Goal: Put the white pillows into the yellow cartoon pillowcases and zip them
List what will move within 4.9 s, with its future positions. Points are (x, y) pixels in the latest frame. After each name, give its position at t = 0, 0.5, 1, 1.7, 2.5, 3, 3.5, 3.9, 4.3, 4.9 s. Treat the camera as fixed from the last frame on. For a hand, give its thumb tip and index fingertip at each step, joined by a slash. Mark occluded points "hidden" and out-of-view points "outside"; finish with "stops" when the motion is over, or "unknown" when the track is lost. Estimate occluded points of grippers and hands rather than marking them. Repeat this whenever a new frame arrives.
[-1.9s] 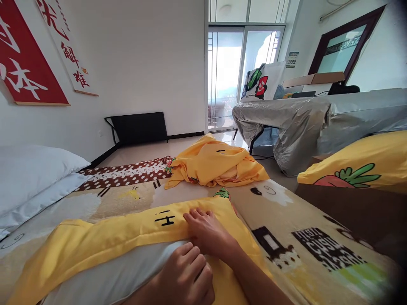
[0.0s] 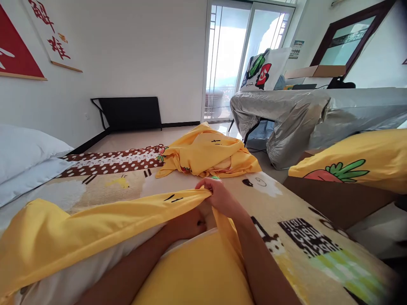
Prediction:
yellow cartoon pillowcase: (134, 219) (132, 218) (128, 220) (125, 222) stops
white pillow: (92, 268) (93, 271) (91, 275) stops
left hand: (202, 222)/(199, 230) (207, 208)/(210, 194) (210, 208)/(217, 191) (205, 205)/(212, 195) (208, 206)/(211, 208) unknown
right hand: (204, 196)/(198, 192) (217, 192)/(208, 188) (216, 193)/(209, 187) (210, 193)/(207, 190) (211, 195)/(207, 189) (209, 197)/(203, 190) (214, 197)/(206, 190) (210, 195)/(205, 189) (212, 195)/(204, 189) (209, 195)/(205, 190)

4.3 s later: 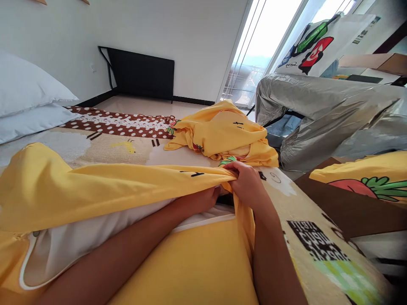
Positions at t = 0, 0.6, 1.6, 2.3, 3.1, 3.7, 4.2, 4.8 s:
left hand: (221, 186)/(224, 175) (221, 188)/(226, 179) (222, 193)/(231, 183) (220, 188)/(224, 178) (221, 187)/(228, 177) (221, 188)/(227, 178) (222, 186)/(220, 178) (224, 185)/(225, 175)
right hand: (232, 180)/(223, 171) (229, 178)/(224, 172) (229, 180)/(223, 171) (225, 181)/(220, 172) (226, 182)/(219, 173) (228, 183)/(221, 180) stops

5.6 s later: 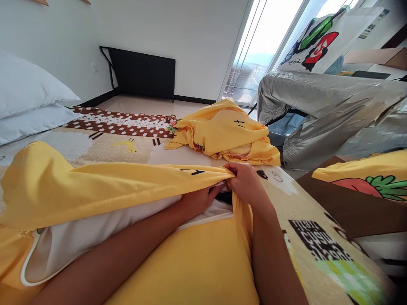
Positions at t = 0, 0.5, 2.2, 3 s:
left hand: (223, 184)/(225, 173) (224, 187)/(229, 175) (221, 192)/(228, 185) unknown

